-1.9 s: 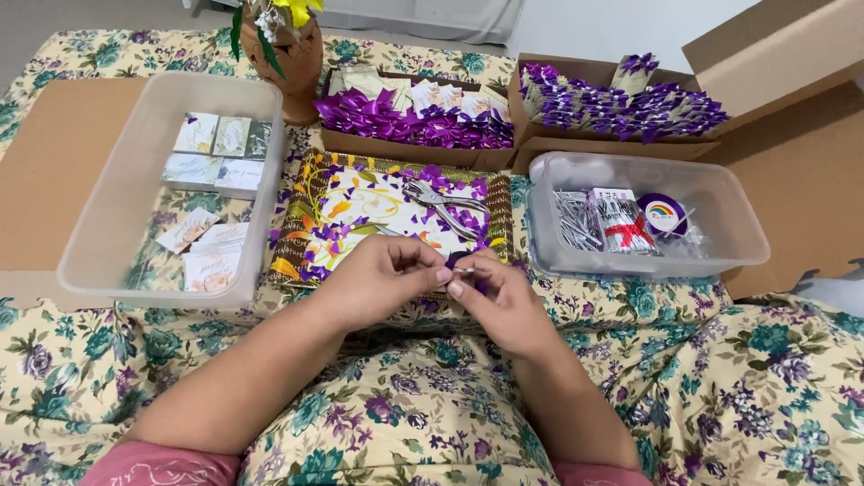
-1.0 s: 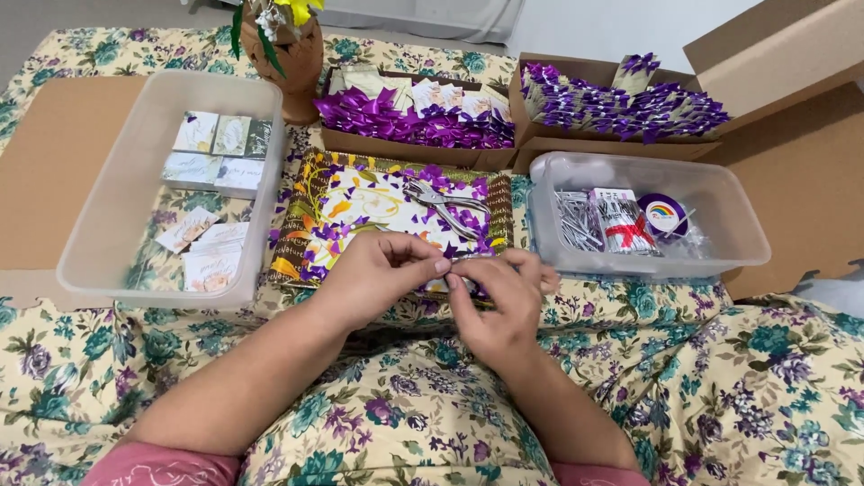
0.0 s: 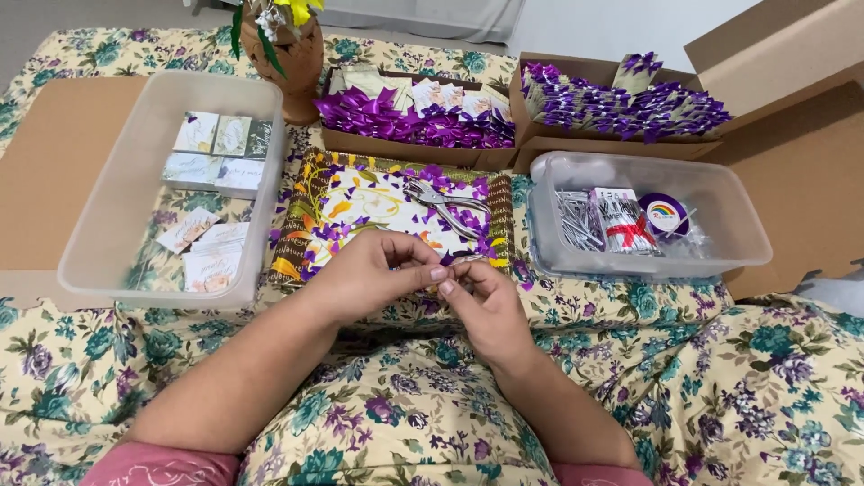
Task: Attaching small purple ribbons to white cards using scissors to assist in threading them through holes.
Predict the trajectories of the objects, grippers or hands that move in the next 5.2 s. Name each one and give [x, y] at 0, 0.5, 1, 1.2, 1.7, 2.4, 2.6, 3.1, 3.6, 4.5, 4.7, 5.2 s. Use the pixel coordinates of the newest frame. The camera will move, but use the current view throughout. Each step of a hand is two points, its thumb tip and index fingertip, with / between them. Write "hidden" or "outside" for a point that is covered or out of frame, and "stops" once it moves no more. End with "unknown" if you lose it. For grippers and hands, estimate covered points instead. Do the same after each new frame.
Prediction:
left hand: [439, 275]/[441, 276] [436, 289]/[429, 281] [437, 299]/[432, 284] [439, 298]/[431, 286] [431, 291]/[423, 288] [426, 286]/[427, 293] [426, 285]/[425, 295] [428, 282]/[423, 293] [432, 288]/[430, 294] [427, 288]/[428, 297] [432, 278]/[436, 288] [433, 264]/[436, 281]
right hand: [442, 286]/[441, 283] [433, 296]/[434, 295] [432, 298]/[435, 300] [432, 300]/[434, 301] [439, 301]/[440, 301] [443, 288]/[444, 292] [440, 288]/[440, 293] [452, 287]/[449, 296] [446, 293]/[447, 300] [451, 283]/[452, 275] [447, 282]/[455, 266] [449, 276]/[446, 280]

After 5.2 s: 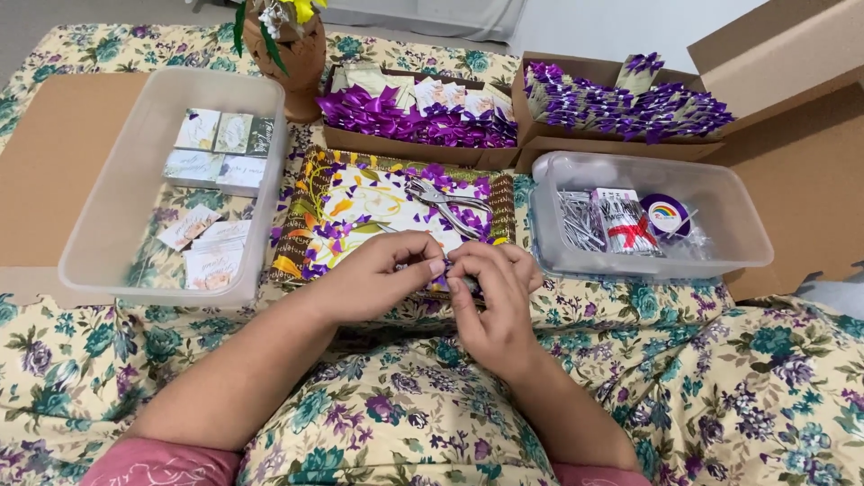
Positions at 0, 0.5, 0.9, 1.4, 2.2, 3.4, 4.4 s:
small purple ribbon: [445, 271] [449, 267] [455, 268] [463, 272] [464, 280] [464, 264] [456, 274]
left hand: [435, 263]/[438, 280] [439, 272]/[440, 269] [436, 275]/[437, 269] [449, 271]/[445, 268] [449, 285]/[451, 283] [453, 255]/[457, 248] [438, 268]/[440, 277]
right hand: [451, 275]/[448, 278] [453, 273]/[449, 278] [471, 271]/[461, 266] [446, 283]/[462, 265] [452, 291]/[464, 266] [462, 269]/[468, 267] [470, 279]/[467, 279]

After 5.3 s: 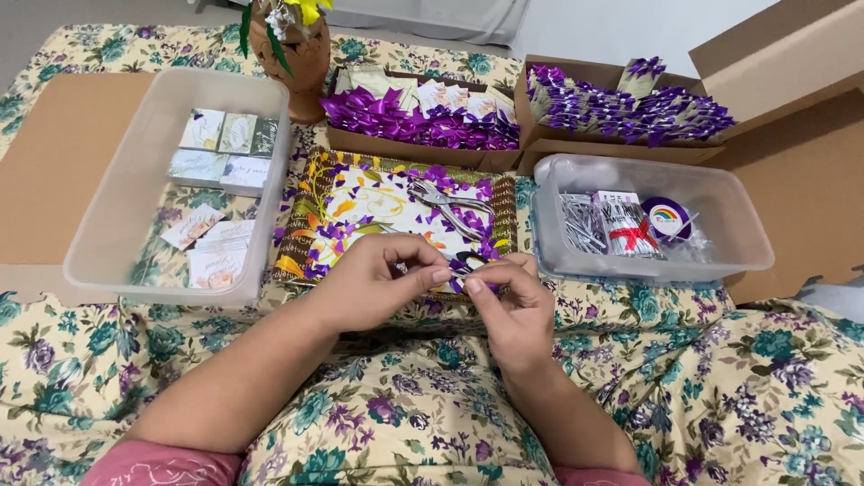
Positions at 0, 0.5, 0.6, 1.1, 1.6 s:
right hand: [469, 281]/[465, 283] [465, 282]/[464, 284] [464, 282]/[463, 283] [458, 274]/[449, 254] [458, 277]/[459, 271]

